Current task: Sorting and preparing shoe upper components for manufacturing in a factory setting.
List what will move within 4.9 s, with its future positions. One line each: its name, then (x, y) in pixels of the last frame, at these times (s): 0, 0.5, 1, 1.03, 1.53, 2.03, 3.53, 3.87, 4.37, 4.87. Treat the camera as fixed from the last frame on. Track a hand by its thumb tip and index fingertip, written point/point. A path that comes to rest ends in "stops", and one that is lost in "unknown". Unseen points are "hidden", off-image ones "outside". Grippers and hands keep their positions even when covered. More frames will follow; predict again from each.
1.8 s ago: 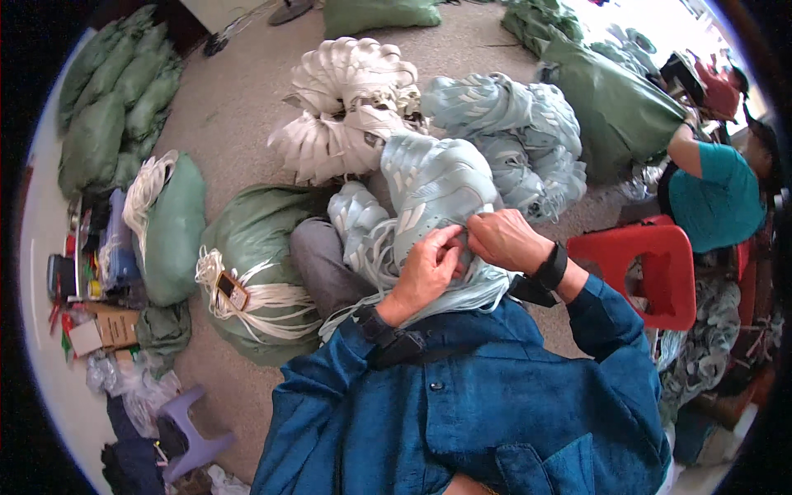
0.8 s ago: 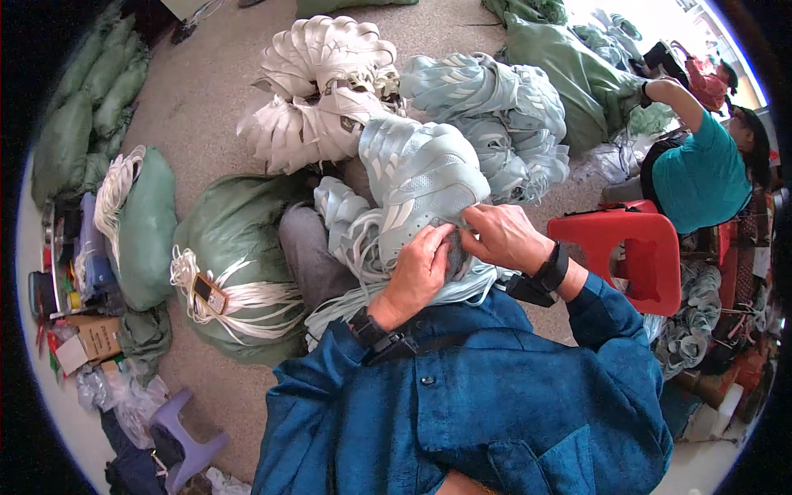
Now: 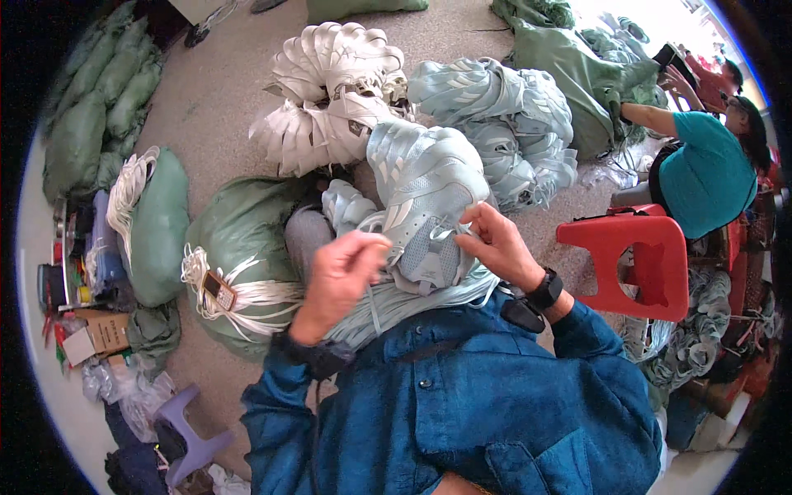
light blue shoe upper: (433, 233) (452, 223) (435, 224) (434, 224) (446, 181) (443, 199) (443, 199) (443, 199) (443, 199) (449, 210)
light blue shoelace: (427, 241) (461, 265) (391, 196) (392, 196) (439, 152) (500, 240) (484, 224) (465, 231) (452, 217) (456, 200)
left hand: (376, 248)/(383, 245) (443, 231)/(441, 225) (320, 183)/(322, 185) (329, 188)/(331, 190) (418, 163)/(416, 147) (450, 245)/(442, 199) (447, 243)/(448, 247) (459, 234)/(457, 234) (438, 222)/(438, 218) (438, 203)/(442, 185)
right hand: (463, 237)/(467, 224) (468, 279)/(476, 285) (461, 219)/(476, 219) (460, 215)/(475, 214) (460, 156)/(474, 158) (517, 258)/(495, 260) (540, 211)/(534, 217) (484, 235)/(473, 221) (476, 223)/(468, 209) (472, 207)/(470, 211)

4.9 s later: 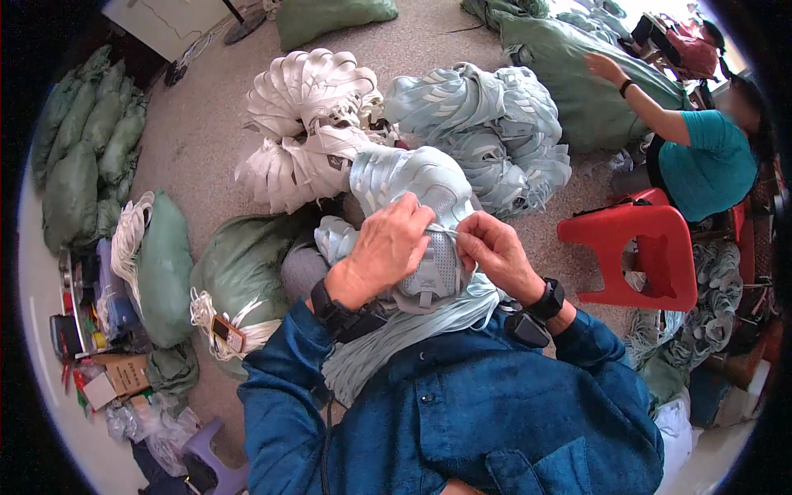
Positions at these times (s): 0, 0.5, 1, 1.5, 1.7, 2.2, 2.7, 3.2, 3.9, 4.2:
light blue shoe upper: (437, 243) (424, 245) (429, 250) (432, 251) (432, 256) (425, 257) (424, 259) (424, 259) (430, 259) (425, 254)
light blue shoelace: (443, 231) (436, 254) (445, 250) (449, 255) (451, 254) (437, 268) (437, 273) (435, 272) (428, 265) (419, 249)
left hand: (424, 236)/(427, 218) (415, 322)/(416, 310) (415, 228)/(402, 205) (421, 265)/(441, 241) (424, 267)/(439, 248) (426, 270)/(423, 250) (427, 270)/(424, 255) (425, 269)/(423, 255) (417, 262)/(428, 251) (415, 250)/(429, 241)
right hand: (459, 237)/(458, 240) (450, 235)/(449, 239) (459, 250)/(458, 254) (457, 253)/(455, 256) (463, 253)/(459, 256) (449, 264)/(451, 265) (447, 269)/(450, 263) (444, 269)/(446, 263) (443, 265)/(444, 262) (429, 272)/(432, 261)

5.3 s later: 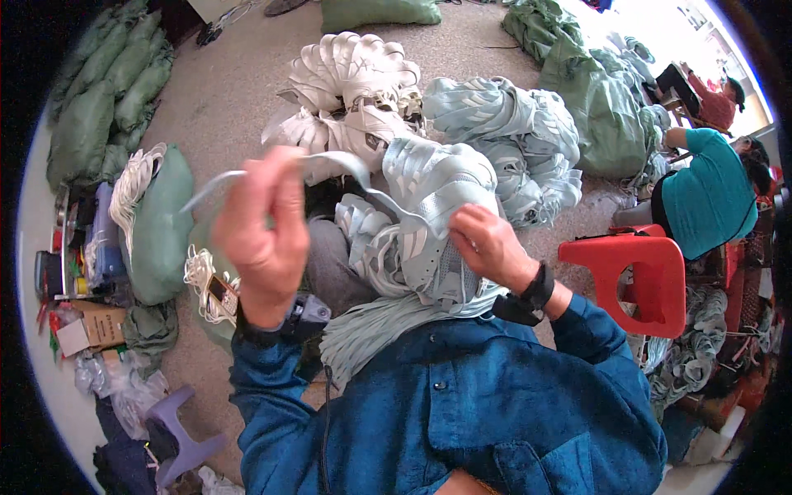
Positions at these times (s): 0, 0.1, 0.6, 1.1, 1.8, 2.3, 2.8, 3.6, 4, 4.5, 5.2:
light blue shoe upper: (443, 240) (449, 246) (449, 246) (449, 246) (449, 246) (456, 250) (460, 248) (448, 238) (444, 238) (446, 236) (450, 241)
light blue shoelace: (346, 163) (363, 185) (441, 199) (500, 210) (508, 205) (500, 215) (494, 230) (451, 236) (443, 240) (437, 234) (441, 224)
left hand: (291, 169)/(292, 152) (333, 186)/(337, 172) (333, 246)/(341, 240) (395, 235)/(401, 231) (428, 237)/(426, 240) (439, 237)/(435, 233) (440, 240)/(445, 233) (418, 233)/(424, 205) (419, 225)/(424, 214) (426, 229)/(431, 220) (436, 226)/(435, 219)
right hand: (461, 229)/(460, 223) (474, 191)/(471, 185) (553, 154)/(545, 159) (598, 181)/(591, 170) (574, 199)/(569, 190) (573, 204)/(566, 194) (552, 213)/(552, 198) (472, 245)/(486, 247) (454, 243)/(458, 233) (440, 241)/(451, 238) (447, 245)/(457, 241)

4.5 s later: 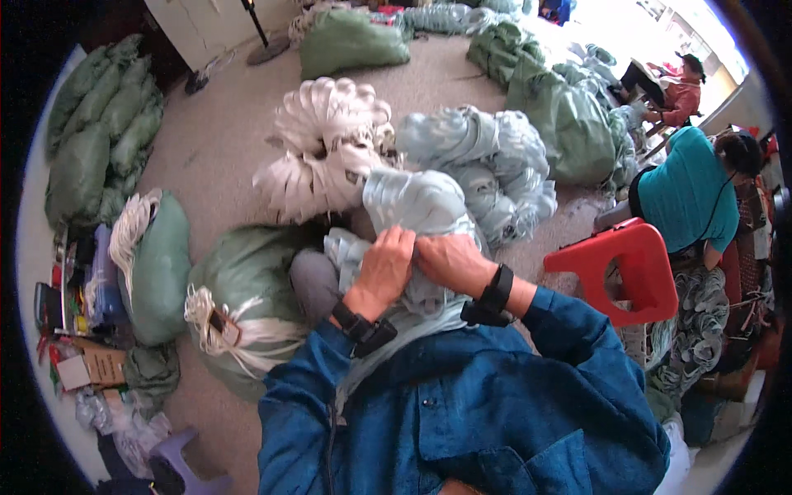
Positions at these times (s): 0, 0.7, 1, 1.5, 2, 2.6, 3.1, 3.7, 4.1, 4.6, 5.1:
light blue shoelace: (417, 251) (420, 242) (435, 244) (452, 252) (460, 237) (420, 270) (412, 249) (404, 255) (404, 256) (446, 243) (453, 230)
left hand: (407, 248)/(410, 240) (415, 243)/(414, 238) (412, 248)/(408, 241) (423, 257)/(414, 250) (438, 265)/(436, 260) (401, 272)/(411, 270) (408, 268)/(410, 260) (402, 260)/(405, 240) (407, 258)/(404, 251) (426, 285)/(408, 241) (454, 268)/(408, 213)
right hand: (421, 258)/(431, 254) (427, 260)/(437, 256) (450, 302)/(457, 303) (499, 238)/(499, 271) (491, 215)/(483, 205) (432, 256)/(430, 252) (422, 250)/(421, 249) (417, 259)/(413, 255) (420, 264)/(417, 259) (459, 205)/(455, 206) (469, 191)/(459, 190)

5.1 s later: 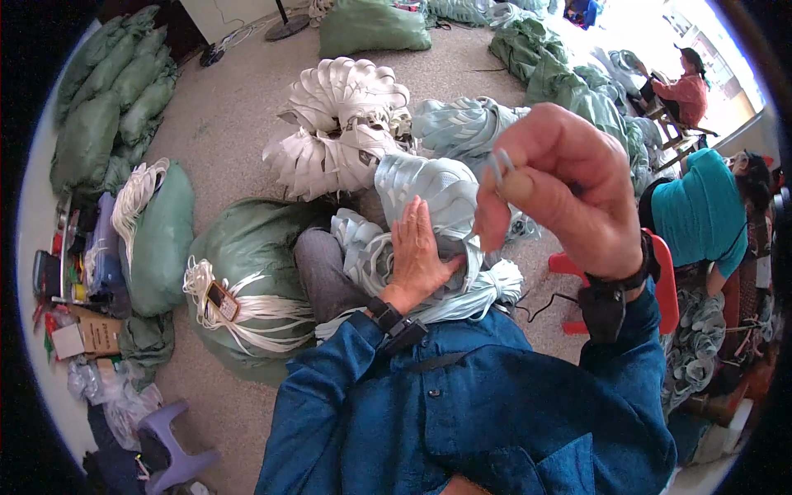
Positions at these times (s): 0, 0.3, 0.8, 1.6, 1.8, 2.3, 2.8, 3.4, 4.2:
light blue shoe upper: (443, 241) (446, 245) (450, 231) (450, 231) (450, 231) (445, 222) (443, 237) stops
light blue shoelace: (480, 223) (472, 217) (493, 192) (473, 247) (470, 251) (458, 269) (453, 279) (481, 285) (434, 248)
left hand: (462, 259)/(421, 199) (456, 263)/(417, 199) (473, 228)/(483, 234) (459, 240)/(460, 253) (463, 247)/(465, 255) (457, 264)/(460, 279) (436, 313)/(432, 324) (467, 301)/(463, 295) (471, 296)/(468, 289)
right hand: (502, 184)/(490, 182) (496, 165)/(491, 167) (526, 141)/(513, 141) (498, 225)/(488, 228) (497, 193)/(492, 192) (445, 199)/(460, 200) (462, 178)/(468, 178) (507, 279)/(496, 285) (439, 235)/(427, 229)

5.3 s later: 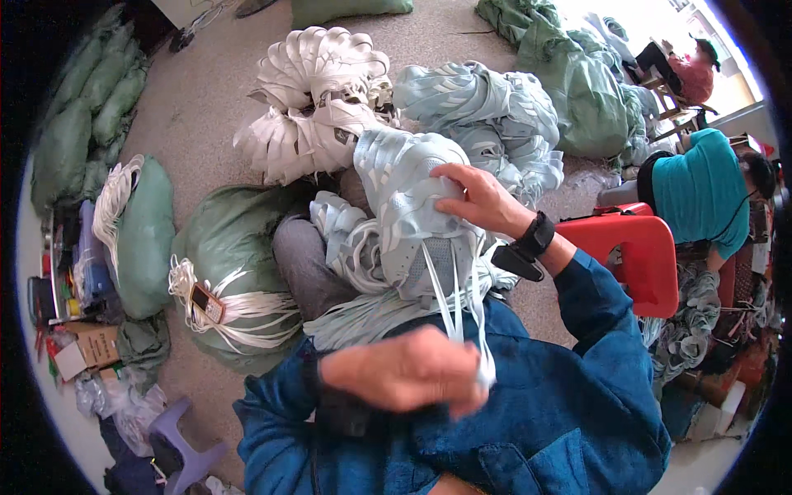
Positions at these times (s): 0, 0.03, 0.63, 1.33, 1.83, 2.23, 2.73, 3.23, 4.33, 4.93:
light blue shoelace: (455, 303) (458, 313) (459, 299) (457, 289) (457, 289) (454, 290) (452, 287) (450, 287) (468, 296) (504, 268)
left hand: (476, 391)/(485, 389) (475, 402)/(484, 400) (484, 373)/(466, 375) (479, 359)/(466, 366) (481, 351)/(468, 358) (486, 350)/(471, 355) (481, 347)/(470, 350) (479, 343)/(464, 349) (447, 332)/(440, 326) (462, 289)/(448, 289)
right hand: (442, 205)/(434, 173) (441, 205)/(435, 174) (480, 234)/(474, 224) (477, 241)/(473, 235) (486, 256)/(491, 235) (441, 233)/(429, 225) (434, 231)/(435, 226) (416, 205)/(427, 200) (483, 217)/(461, 202) (553, 257)/(539, 265)

